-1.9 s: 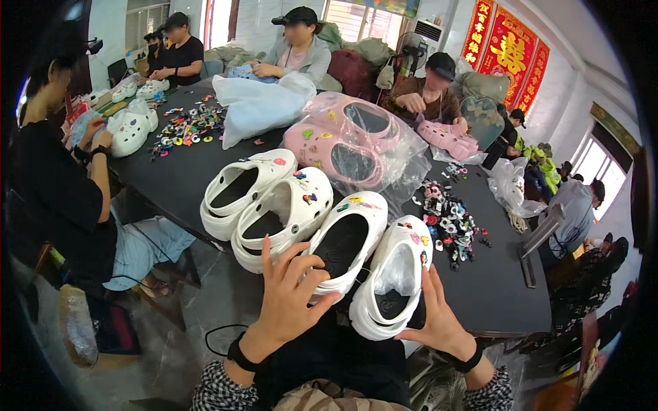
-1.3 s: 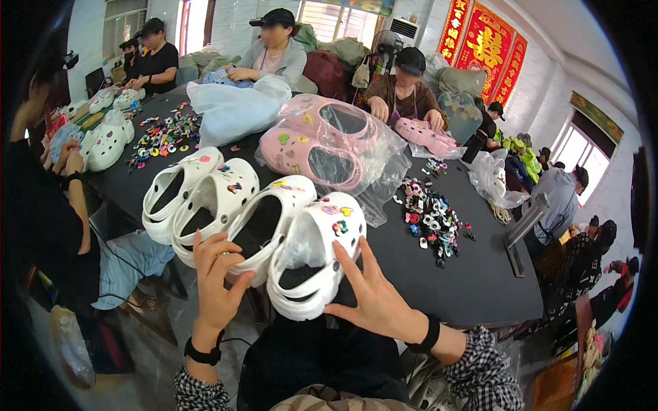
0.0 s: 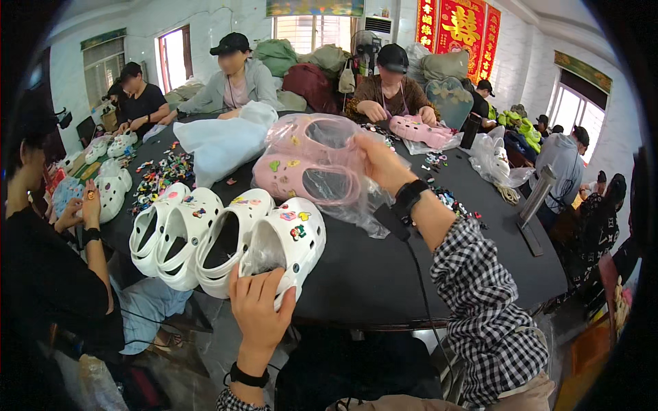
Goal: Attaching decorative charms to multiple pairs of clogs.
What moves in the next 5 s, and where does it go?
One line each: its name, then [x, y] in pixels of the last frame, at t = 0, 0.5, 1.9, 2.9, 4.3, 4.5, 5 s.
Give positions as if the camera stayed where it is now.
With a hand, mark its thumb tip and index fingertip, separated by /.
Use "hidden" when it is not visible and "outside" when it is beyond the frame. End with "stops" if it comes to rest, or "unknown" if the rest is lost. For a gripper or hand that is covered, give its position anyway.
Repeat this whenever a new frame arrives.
pink clog with cactus charm: [314, 135] [371, 211] [357, 254] [374, 282] [364, 267] stops
pink clog with flower charm: [306, 180] [387, 230] [414, 279] [432, 321] [420, 280] stops
clear plastic bag: [334, 173] [404, 180] [394, 290] [441, 223] [301, 333] [300, 353] [436, 293]
orange and black charm: hidden hidden hidden [439, 323] [446, 246] [446, 246] hidden
brown striped charm: hidden hidden hidden [384, 280] [373, 231] stops
left hand: [289, 289]/[279, 273] [289, 286]/[278, 272] [382, 275]/[360, 248] [381, 340]/[373, 332] [319, 342]/[299, 317] [316, 346]/[293, 322] [353, 346]/[368, 328]
right hand: [357, 137]/[352, 141] [405, 76]/[384, 76] [466, 264]/[453, 263] [496, 162]/[491, 166] [329, 343]/[310, 296] [329, 373]/[286, 331] [450, 309]/[440, 296]

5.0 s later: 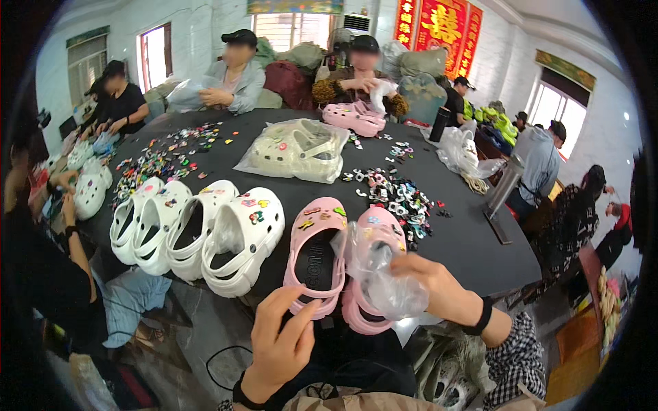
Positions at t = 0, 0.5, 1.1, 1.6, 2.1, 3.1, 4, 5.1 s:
pink clog with cactus charm: [316, 255] [316, 255] [316, 255] [319, 246] [315, 247] [299, 267] [306, 269] [314, 272]
pink clog with flower charm: [374, 267] [377, 258] [379, 254] [377, 266] [372, 265] [365, 275] [370, 274] [374, 282]
clear plastic bag: [382, 272] [368, 256] [373, 247] [375, 257] [369, 249] hidden hidden [370, 302]
orange and black charm: hidden hidden hidden [384, 228] [382, 229] [366, 259] [374, 260] [374, 265]
brown striped charm: [322, 216] [322, 216] [322, 216] [325, 214] [322, 217] [300, 258] [311, 261] [318, 261]
left hand: [306, 322]/[316, 304] [377, 322]/[376, 298] [410, 304]/[388, 269] [347, 280]/[341, 260] [356, 267]/[336, 244] [350, 309]/[325, 282] [356, 301]/[333, 293] [353, 306]/[335, 285]
right hand: [405, 291]/[392, 277] [382, 271]/[380, 262] [387, 265]/[364, 244] [387, 293]/[379, 273] [369, 279]/[372, 270] [364, 324]/[361, 301] [375, 329]/[366, 304] [371, 277]/[373, 267]

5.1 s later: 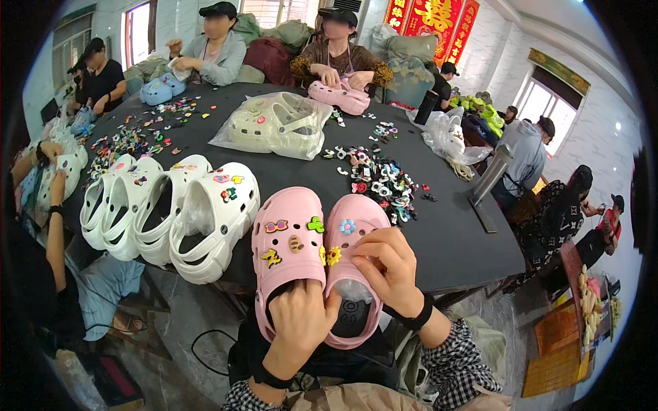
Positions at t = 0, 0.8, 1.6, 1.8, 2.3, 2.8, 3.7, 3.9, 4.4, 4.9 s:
pink clog with cactus charm: [291, 255] [289, 253] [289, 259] [292, 258] [286, 252] [287, 243] [301, 208] [314, 198] [320, 208] [320, 208]
pink clog with flower charm: [356, 267] [353, 267] [360, 276] [361, 274] [350, 273] [339, 277] [329, 254] [336, 245] [336, 250] [336, 250]
clear plastic bag: [352, 289] [353, 284] [357, 289] [357, 290] [350, 292] [332, 300] [331, 262] [344, 248] [344, 253] [344, 253]
orange and black charm: [357, 250] [382, 161] hidden hidden hidden hidden hidden hidden hidden hidden
brown striped charm: [295, 244] [294, 241] [301, 249] [305, 251] [306, 236] [420, 143] hidden hidden hidden hidden
left hand: [333, 292]/[313, 269] [336, 286]/[312, 279] [335, 287]/[323, 280] [335, 287]/[322, 279] [327, 288]/[309, 274] [310, 292]/[295, 279] [303, 260]/[283, 267] [311, 246]/[293, 250] [288, 255]/[286, 225] [371, 151]/[377, 145]
right hand: [353, 262]/[356, 252] [390, 173]/[387, 166] [314, 255]/[305, 245] [313, 261]/[308, 252] [319, 247]/[316, 240] [428, 147]/[427, 142] [383, 194]/[380, 179] [396, 192]/[395, 185] [414, 177]/[404, 175] [417, 186]/[405, 171]

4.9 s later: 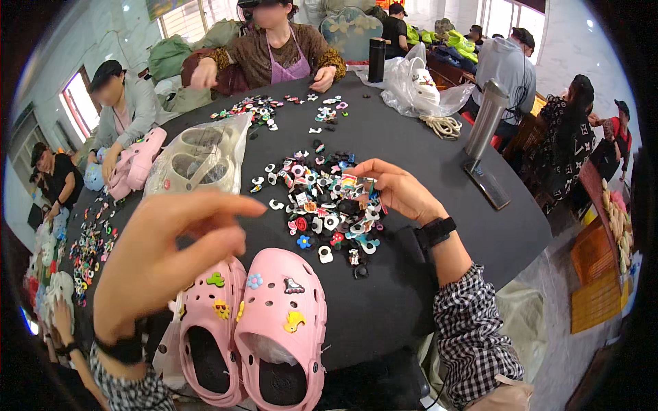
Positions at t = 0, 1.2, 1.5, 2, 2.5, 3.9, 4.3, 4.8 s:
left hand: [234, 237]/[250, 209] [305, 207]/[314, 190] [297, 223]/[314, 206] [278, 204]/[288, 192] [288, 215]/[301, 207] [313, 230]/[322, 223] [304, 215]/[311, 204] [314, 213]/[325, 207]
right hand: [376, 188]/[353, 174] [360, 191]/[345, 189] [373, 200]/[362, 201] [381, 182]/[367, 181] [378, 184]/[363, 181] [400, 198]/[386, 200] [383, 184]/[376, 184] [371, 203]/[354, 201]

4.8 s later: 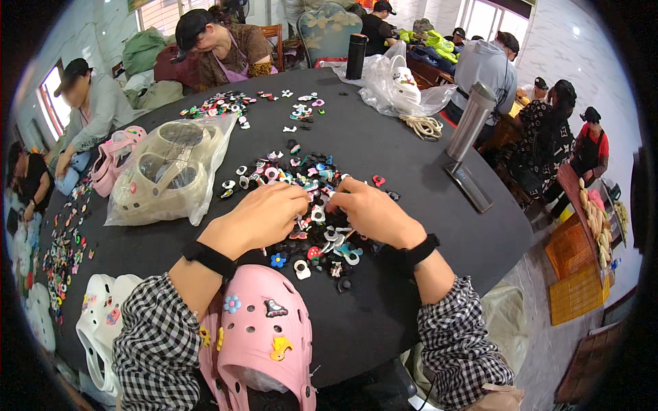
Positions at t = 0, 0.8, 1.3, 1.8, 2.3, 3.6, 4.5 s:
left hand: [291, 220]/[303, 213] [293, 203]/[295, 197] [269, 192]/[281, 183] [279, 220]/[292, 216] [271, 207]/[282, 205] [281, 216]/[297, 218] [261, 196]/[271, 191]
right hand: [352, 208]/[333, 206] [351, 200]/[332, 195] [392, 177]/[376, 173] [373, 189]/[365, 185] [326, 216]/[317, 203] [341, 250]/[331, 243] [364, 187]/[349, 178]

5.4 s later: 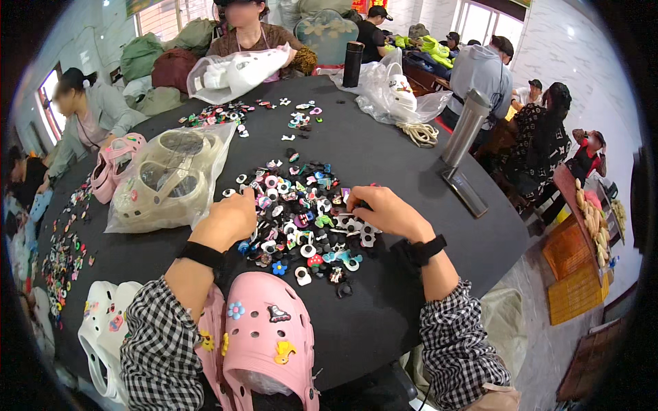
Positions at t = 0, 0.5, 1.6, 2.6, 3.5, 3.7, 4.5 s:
teal and white charm: hidden hidden [302, 170] [324, 197] [325, 185] [330, 185] [270, 305]
left hand: [247, 214]/[241, 201] [272, 234]/[281, 204] [266, 199]/[279, 190] [276, 201]/[280, 193] [273, 195]/[276, 189] [279, 179]/[288, 170] [295, 393]/[289, 364]
right hand: [356, 210]/[353, 204] [354, 213]/[341, 208] [309, 171]/[306, 169] [333, 194]/[316, 191] [333, 185]/[323, 187] [338, 186]/[320, 181] [269, 303]/[258, 296]

